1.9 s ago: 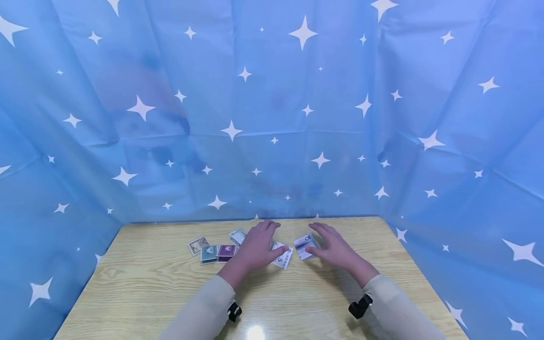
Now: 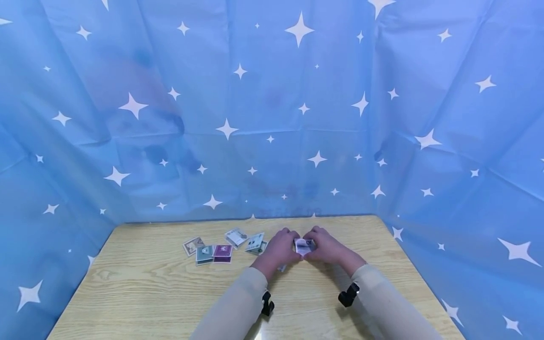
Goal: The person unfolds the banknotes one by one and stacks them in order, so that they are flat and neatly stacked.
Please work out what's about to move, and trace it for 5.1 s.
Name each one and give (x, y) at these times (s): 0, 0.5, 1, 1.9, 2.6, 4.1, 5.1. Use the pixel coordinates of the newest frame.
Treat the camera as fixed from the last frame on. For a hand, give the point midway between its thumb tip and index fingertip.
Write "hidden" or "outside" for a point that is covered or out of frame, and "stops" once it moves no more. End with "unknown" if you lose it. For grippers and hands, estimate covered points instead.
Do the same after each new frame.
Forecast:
blue 10-yuan banknote: (303, 246) (305, 248) (304, 247) (303, 247) (286, 267) (281, 279) (270, 274)
left hand: (308, 249) (307, 247) (307, 240) (305, 239) (287, 260) (283, 285) (270, 263)
right hand: (310, 251) (312, 247) (311, 240) (309, 238) (291, 255) (275, 264) (284, 265)

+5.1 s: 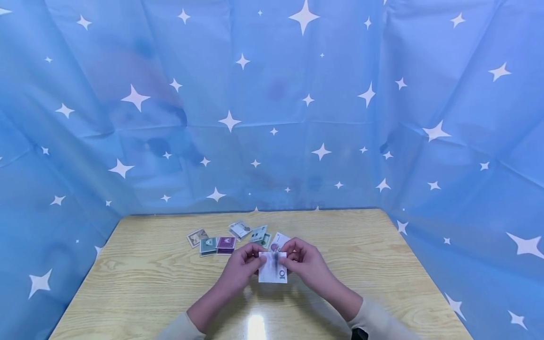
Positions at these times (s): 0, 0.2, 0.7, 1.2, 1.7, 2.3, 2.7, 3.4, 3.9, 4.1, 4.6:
left hand: (273, 257) (274, 255) (278, 262) (280, 271) (279, 268) (271, 255) (276, 250) stops
right hand: (287, 258) (288, 256) (289, 251) (282, 248) (282, 249) (286, 252) (286, 254) (283, 254) (286, 254) stops

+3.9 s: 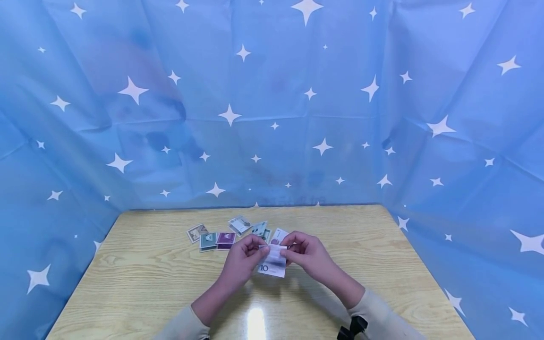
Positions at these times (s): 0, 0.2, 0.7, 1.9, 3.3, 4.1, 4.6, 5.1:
blue 10-yuan banknote: (273, 261) (273, 261) (274, 262) (273, 259) (276, 263) (272, 270) stops
left hand: (275, 248) (275, 248) (276, 250) (274, 247) (264, 252) (262, 260) (261, 264) (261, 265)
right hand: (287, 251) (288, 251) (288, 252) (290, 247) (294, 250) (290, 258) (288, 261) (287, 263)

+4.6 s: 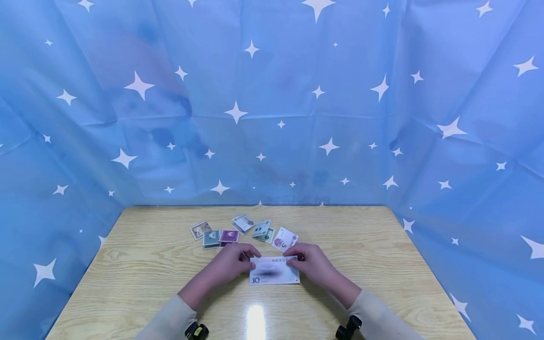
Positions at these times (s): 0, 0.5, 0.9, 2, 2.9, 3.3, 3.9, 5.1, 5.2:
left hand: (265, 263) (264, 265) (264, 266) (276, 248) (291, 239) (290, 242) (290, 243) (293, 238) (293, 237)
right hand: (292, 261) (291, 263) (292, 264) (297, 249) (295, 242) (294, 245) (292, 247) (294, 240) (294, 239)

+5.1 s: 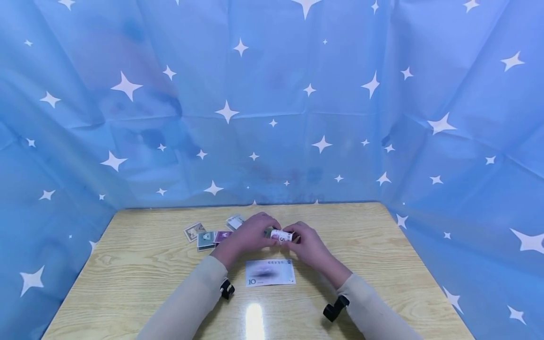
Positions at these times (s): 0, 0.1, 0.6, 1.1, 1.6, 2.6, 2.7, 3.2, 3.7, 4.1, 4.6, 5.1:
purple 5-yuan banknote: (281, 236) (281, 235) (280, 237) (275, 243) (274, 245) (268, 240) (267, 242) (268, 251) stops
left hand: (287, 237) (287, 236) (286, 239) (281, 238) (280, 238) (269, 231) (269, 232) (275, 241) (274, 239) (273, 239) stops

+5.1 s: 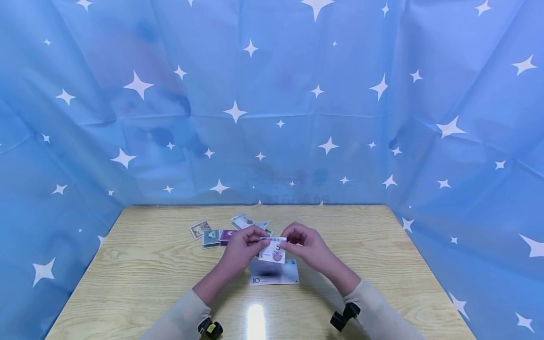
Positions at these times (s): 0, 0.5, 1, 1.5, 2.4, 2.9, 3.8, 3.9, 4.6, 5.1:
purple 5-yuan banknote: (273, 250) (273, 249) (277, 250) (277, 250) (276, 267) stops
left hand: (275, 240) (275, 240) (274, 242) (267, 242) (266, 259) stops
right hand: (287, 243) (288, 243) (290, 243) (290, 243) (291, 259) (289, 264) stops

